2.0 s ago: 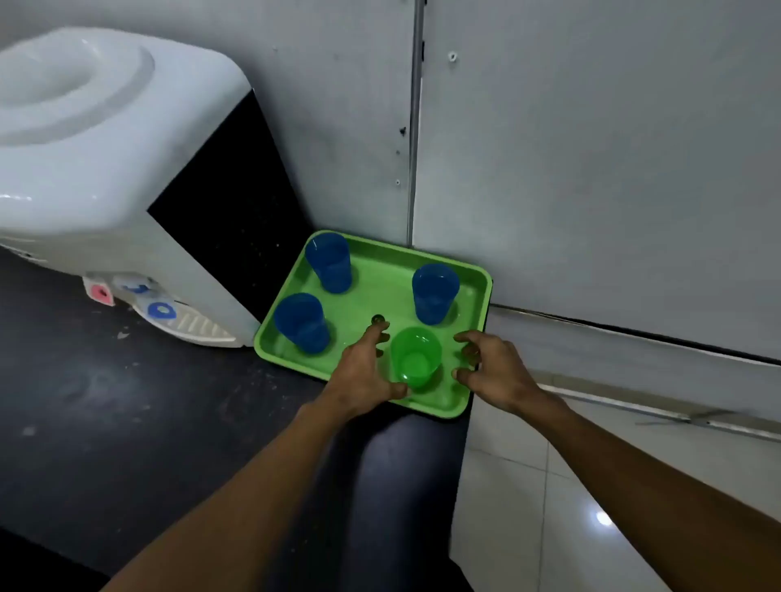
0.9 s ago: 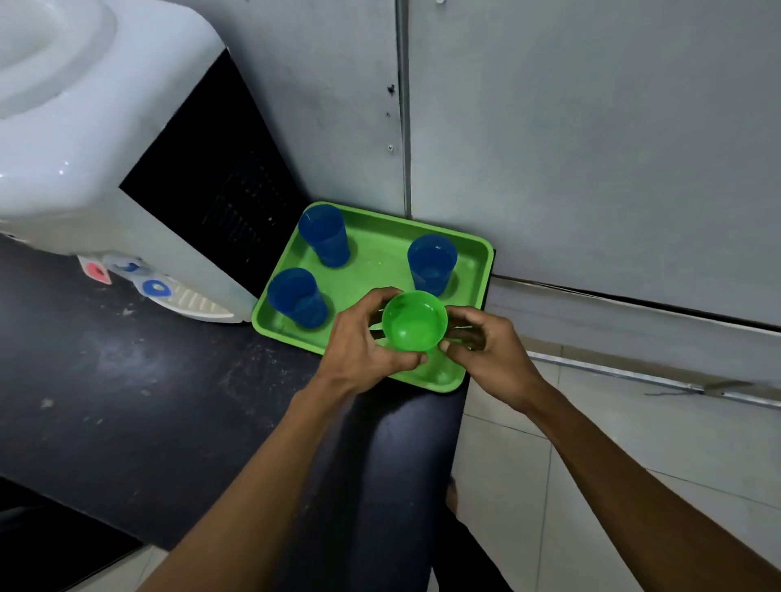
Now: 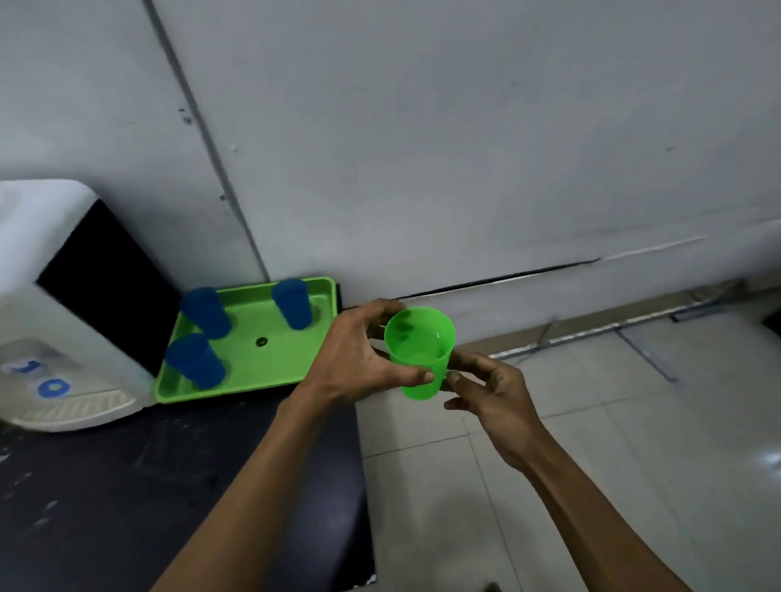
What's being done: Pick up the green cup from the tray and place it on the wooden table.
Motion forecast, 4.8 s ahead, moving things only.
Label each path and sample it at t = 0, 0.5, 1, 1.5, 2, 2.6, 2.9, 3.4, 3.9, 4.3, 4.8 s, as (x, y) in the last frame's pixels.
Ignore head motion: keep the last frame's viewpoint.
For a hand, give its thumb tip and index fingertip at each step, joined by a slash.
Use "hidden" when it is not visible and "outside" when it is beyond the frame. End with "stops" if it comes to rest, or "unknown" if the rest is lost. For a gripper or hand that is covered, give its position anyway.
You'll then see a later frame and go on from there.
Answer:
green plastic cup: (420, 352) (753, 415) outside outside hidden hidden hidden hidden hidden hidden hidden
left hand: (431, 374)/(413, 314) outside/(769, 370) outside outside unknown
right hand: (449, 377)/(442, 357) (774, 454)/(770, 433) outside outside unknown

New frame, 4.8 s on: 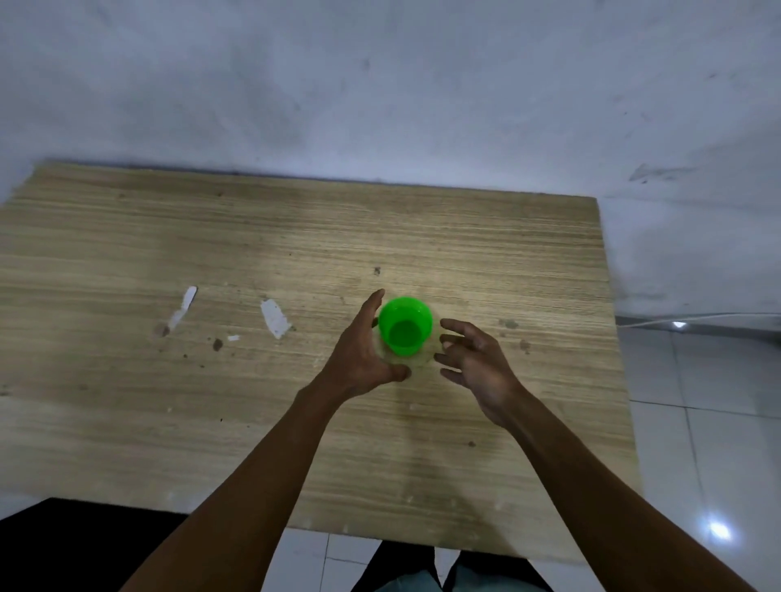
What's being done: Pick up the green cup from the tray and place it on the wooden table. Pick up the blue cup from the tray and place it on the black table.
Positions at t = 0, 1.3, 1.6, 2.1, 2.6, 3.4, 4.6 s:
left hand: (410, 376)/(380, 293) outside outside unknown
right hand: (443, 350)/(438, 323) outside outside unknown

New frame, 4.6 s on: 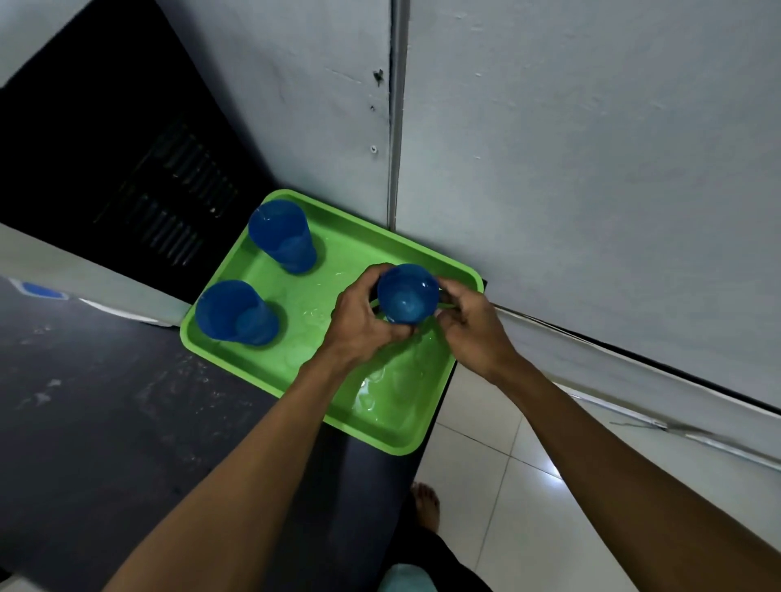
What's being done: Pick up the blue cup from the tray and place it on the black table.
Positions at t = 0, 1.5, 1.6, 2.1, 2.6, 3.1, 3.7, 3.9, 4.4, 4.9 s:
blue plastic cup: (408, 294) outside outside hidden hidden hidden hidden hidden hidden hidden
left hand: (414, 333)/(398, 274) outside outside unknown
right hand: (440, 313)/(424, 278) outside outside unknown

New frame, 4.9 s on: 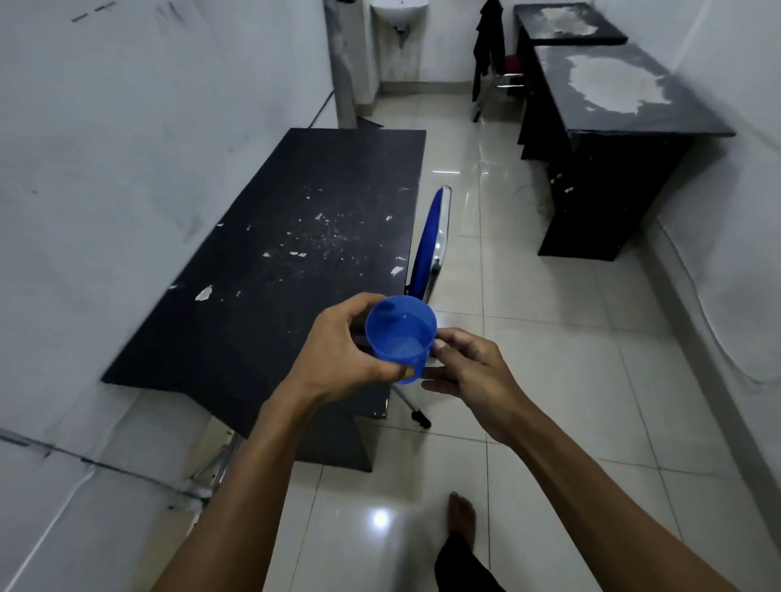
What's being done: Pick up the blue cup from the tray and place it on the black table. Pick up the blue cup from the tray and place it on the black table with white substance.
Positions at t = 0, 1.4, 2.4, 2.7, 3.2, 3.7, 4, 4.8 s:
blue plastic cup: (400, 336) (305, 241) (306, 262) (307, 268) (307, 270) (310, 268) (310, 268) hidden
left hand: (409, 371)/(400, 304) (324, 253)/(294, 231) (328, 265)/(294, 263) (328, 270)/(295, 267) (328, 270)/(290, 271) (329, 292)/(282, 299) (324, 348)/(294, 355) outside
right hand: (436, 342)/(419, 334) (321, 236)/(307, 237) (316, 254)/(301, 253) (318, 258)/(304, 264) (321, 260)/(305, 264) (347, 276)/(342, 279) (343, 308)/(337, 314) outside

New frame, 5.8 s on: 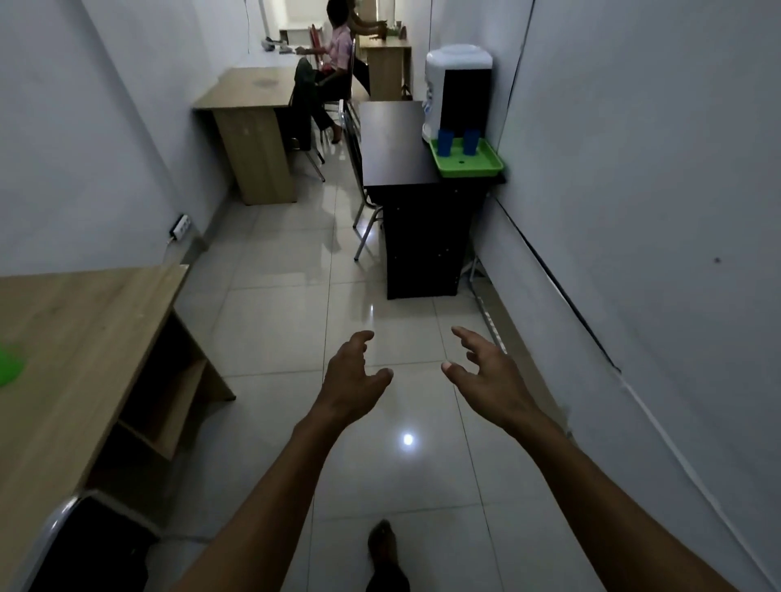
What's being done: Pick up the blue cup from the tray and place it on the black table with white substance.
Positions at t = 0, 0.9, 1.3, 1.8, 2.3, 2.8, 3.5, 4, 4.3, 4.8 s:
blue plastic cup: (444, 143) (444, 143) (444, 143) (444, 143) (444, 143) (444, 143) (446, 141) (451, 117) (450, 98) (454, 98)
left hand: (390, 369)/(370, 329) (387, 167)/(381, 153) (391, 134)/(385, 122) (403, 116)/(400, 108) (426, 122)/(423, 117) (438, 142)/(438, 134) (446, 141)/(445, 134) (450, 113)/(451, 107) (447, 98)/(453, 90) (444, 100)/(458, 92)
right hand: (445, 361)/(455, 322) (409, 170)/(417, 157) (408, 136)/(414, 128) (415, 120)/(422, 115) (441, 127)/(446, 127) (452, 143)/(451, 141) (451, 145)/(450, 141) (460, 122)/(457, 120) (459, 102)/(453, 99) (461, 102)/(457, 103)

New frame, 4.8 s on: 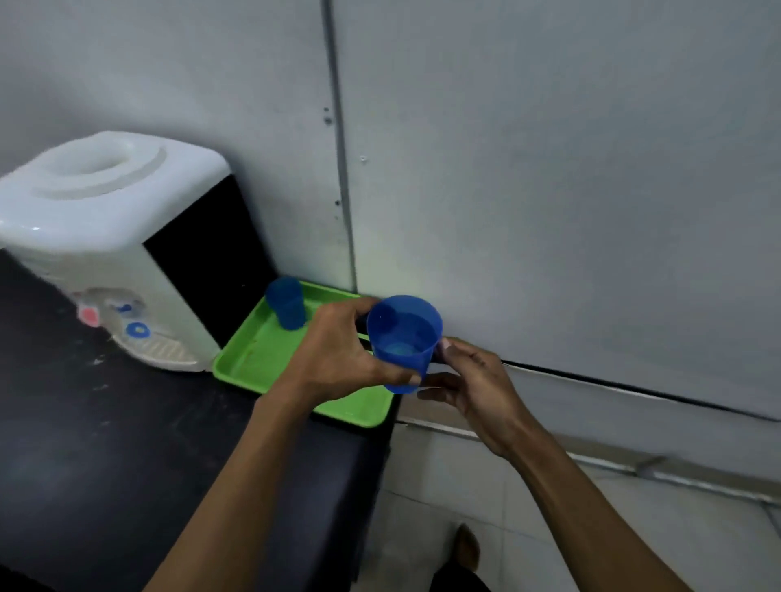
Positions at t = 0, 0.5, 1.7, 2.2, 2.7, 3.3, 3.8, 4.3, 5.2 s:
blue plastic cup: (404, 341) (709, 443) hidden hidden hidden hidden hidden hidden hidden
left hand: (415, 377)/(403, 321) (729, 500)/(707, 398) unknown
right hand: (441, 341)/(416, 343) (766, 464)/(718, 448) unknown

